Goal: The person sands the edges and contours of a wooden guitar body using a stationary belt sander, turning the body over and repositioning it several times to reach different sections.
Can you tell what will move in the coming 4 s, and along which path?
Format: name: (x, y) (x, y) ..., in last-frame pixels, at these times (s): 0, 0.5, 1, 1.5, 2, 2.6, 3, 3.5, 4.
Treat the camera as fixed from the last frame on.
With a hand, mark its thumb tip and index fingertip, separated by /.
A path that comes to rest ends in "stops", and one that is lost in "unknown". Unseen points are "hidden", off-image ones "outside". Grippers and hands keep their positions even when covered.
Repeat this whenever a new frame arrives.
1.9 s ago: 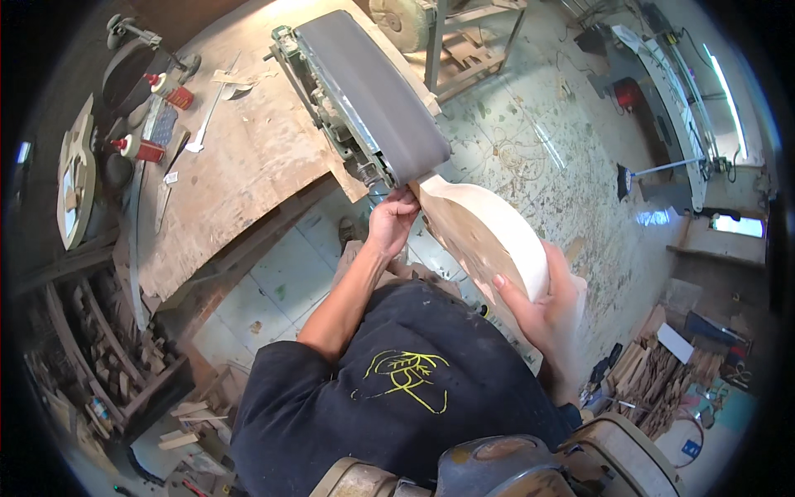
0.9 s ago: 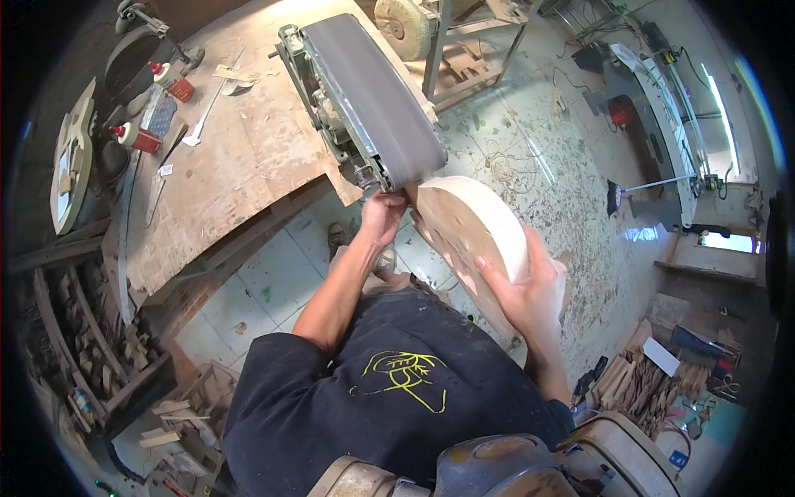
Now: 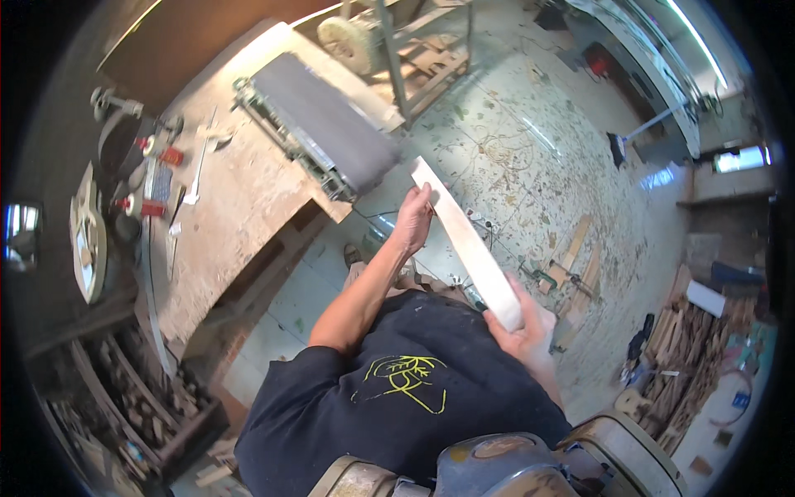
unfinished wooden guitar body: (470, 246) (541, 199) (589, 199) (560, 223) (534, 229) (527, 229) (488, 117) (465, 178) (439, 173)
left hand: (429, 187)/(439, 182) (577, 170)/(567, 138) (607, 175)/(612, 113) (593, 203)/(608, 175) (558, 149)/(572, 183) (459, 63)/(520, 85) (357, 55)/(404, 39) (357, 117)/(363, 115) (371, 124)/(384, 116)
right hand: (488, 314)/(511, 280) (469, 302)/(518, 276) (567, 254)/(578, 227) (582, 248)/(590, 214) (523, 241)/(521, 223) (486, 222)/(498, 204) (489, 247)/(504, 232) (528, 283)/(562, 253) (485, 273)/(507, 256)

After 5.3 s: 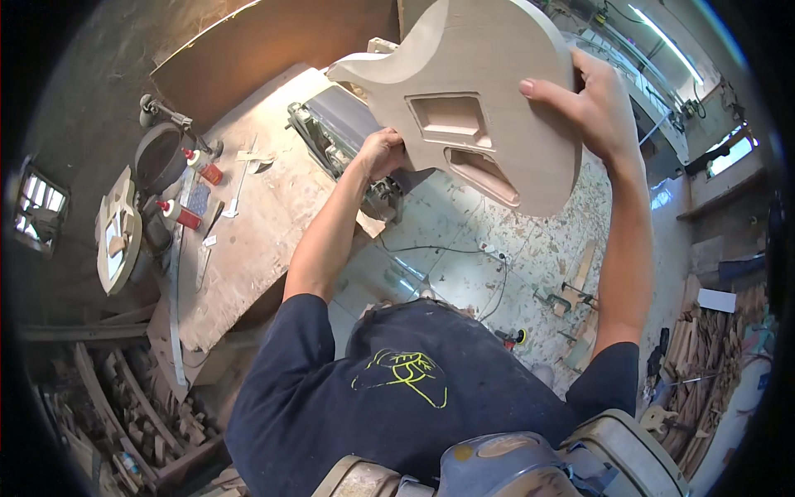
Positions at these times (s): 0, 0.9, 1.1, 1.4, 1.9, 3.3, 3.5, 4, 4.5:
unfinished wooden guitar body: (478, 106) (465, 172) (464, 170) (479, 169) (558, 169) (475, 277) (476, 260) (468, 237) (467, 233)
left hand: (411, 134)/(424, 128) (402, 142)/(413, 135) (405, 145)/(415, 138) (413, 152)/(425, 146) (464, 160)/(465, 165) (421, 231)/(435, 222) (421, 249)/(432, 220) (413, 233)/(413, 211) (415, 231)/(412, 212)
right hand: (534, 89)/(550, 71) (506, 254)/(521, 240) (511, 256)/(527, 242) (536, 261)/(553, 242) (648, 194)/(651, 179) (503, 335)/(526, 311) (506, 309)/(528, 283) (488, 258)/(501, 227) (487, 248)/(499, 218)

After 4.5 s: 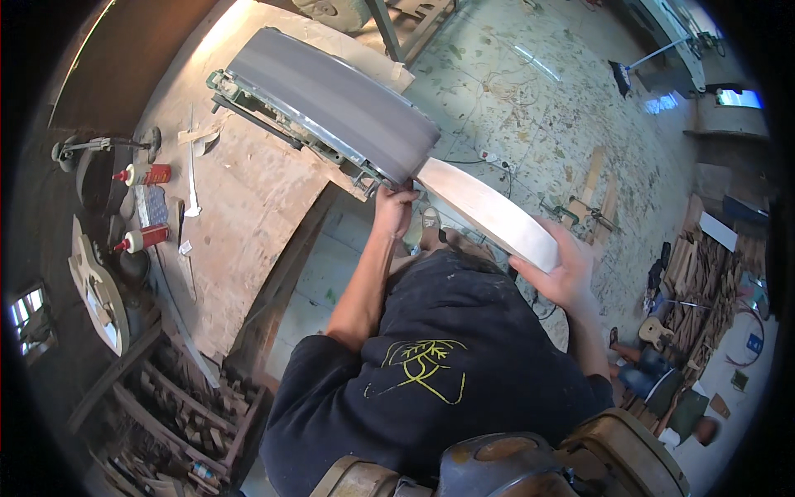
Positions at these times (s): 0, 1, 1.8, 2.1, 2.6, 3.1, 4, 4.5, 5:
unfinished wooden guitar body: (487, 214) (435, 178) (504, 231) (492, 213) (502, 212) (497, 199) (520, 241) (516, 219) (466, 193)
left hand: (417, 195)/(410, 169) (395, 171)/(399, 162) (438, 215)/(434, 173) (425, 201)/(419, 165) (435, 199)/(430, 162) (426, 189)/(420, 158) (454, 232)/(451, 186) (439, 204)/(434, 162) (409, 170)/(410, 155)
right hand: (517, 261)/(535, 220) (447, 200)/(462, 173) (547, 291)/(569, 253) (528, 267)/(549, 228) (540, 268)/(564, 230) (528, 252)/(551, 219) (563, 310)/(587, 275) (558, 269)/(579, 235) (496, 235)/(515, 207)

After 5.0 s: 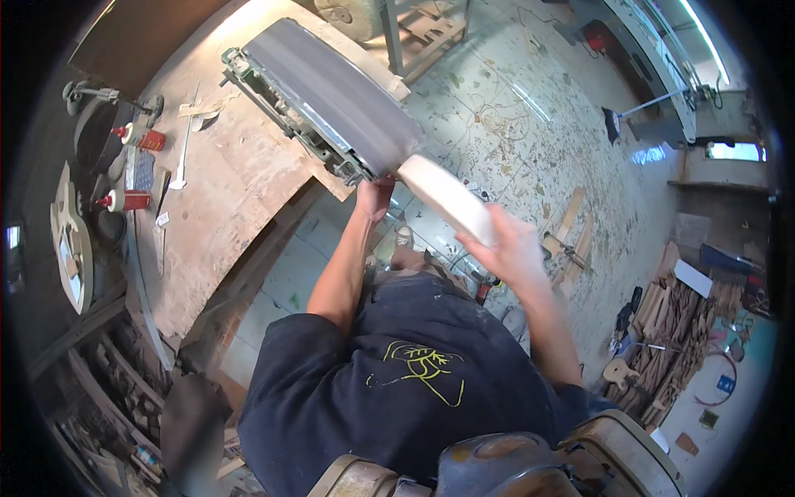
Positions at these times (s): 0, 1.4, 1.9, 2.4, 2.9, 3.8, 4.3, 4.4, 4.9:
unfinished wooden guitar body: (447, 201) (507, 291) (511, 278) (464, 239) (448, 223) (422, 212) (453, 219) (455, 220) (447, 221)
left hand: (398, 175)/(402, 162) (444, 261)/(460, 232) (437, 233)/(420, 196) (403, 174)/(409, 163) (377, 168)/(384, 161) (359, 172)/(370, 165) (381, 169)/(385, 163) stops
right hand: (470, 238)/(492, 215) (528, 339)/(542, 322) (549, 334)/(580, 311) (487, 295)/(514, 276) (474, 255)/(499, 219) (438, 222)/(454, 194) (481, 255)/(504, 218) (488, 262)/(511, 222) (474, 255)/(497, 217)

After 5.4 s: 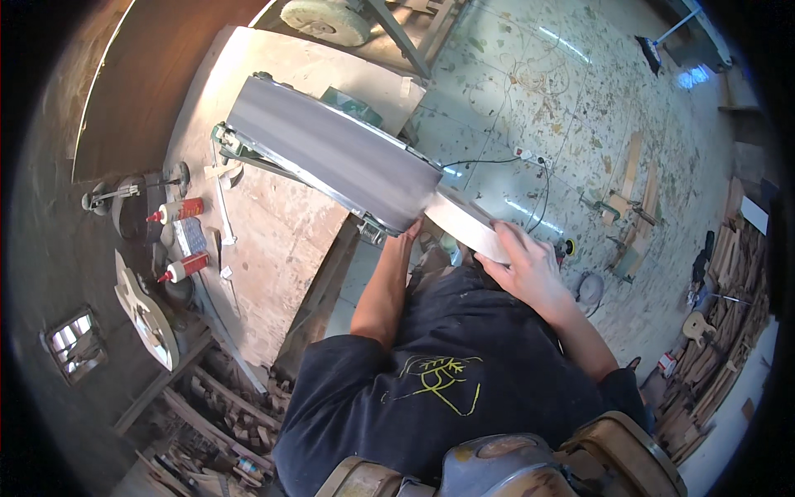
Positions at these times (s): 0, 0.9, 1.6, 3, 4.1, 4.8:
unfinished wooden guitar body: (465, 226) (495, 246) (497, 259) (497, 254) (554, 282) (505, 235)
left hand: (397, 187)/(407, 178) (413, 197)/(422, 186) (423, 204)/(423, 192) (464, 198)/(481, 200) (497, 294)/(538, 264) (446, 207)/(435, 183)
right hand: (484, 259)/(496, 224) (532, 308)/(549, 268) (533, 328)/(550, 288) (510, 309)/(525, 286) (595, 301)/(599, 272) (547, 288)/(560, 259)

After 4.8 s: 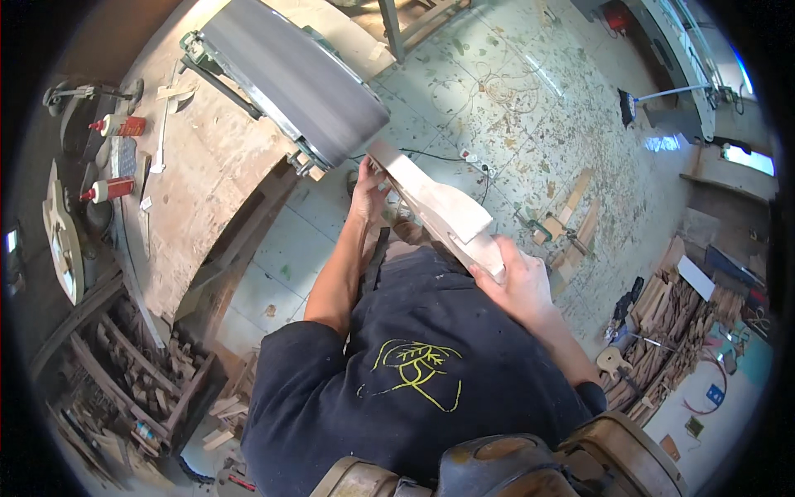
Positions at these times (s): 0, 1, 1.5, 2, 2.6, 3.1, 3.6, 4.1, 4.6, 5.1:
unfinished wooden guitar body: (437, 211) (390, 190) (393, 187) (395, 189) (399, 188) (404, 187) (401, 185) (400, 185) (406, 179) (397, 186)
right hand: (475, 269)/(493, 242) (413, 226)/(431, 198) (414, 220)/(434, 205) (414, 218)/(435, 203) (420, 221)/(442, 206) (415, 209)/(437, 197) (411, 209)/(432, 196) (420, 223)/(445, 206) (427, 217)/(450, 202) (411, 207)/(432, 194)

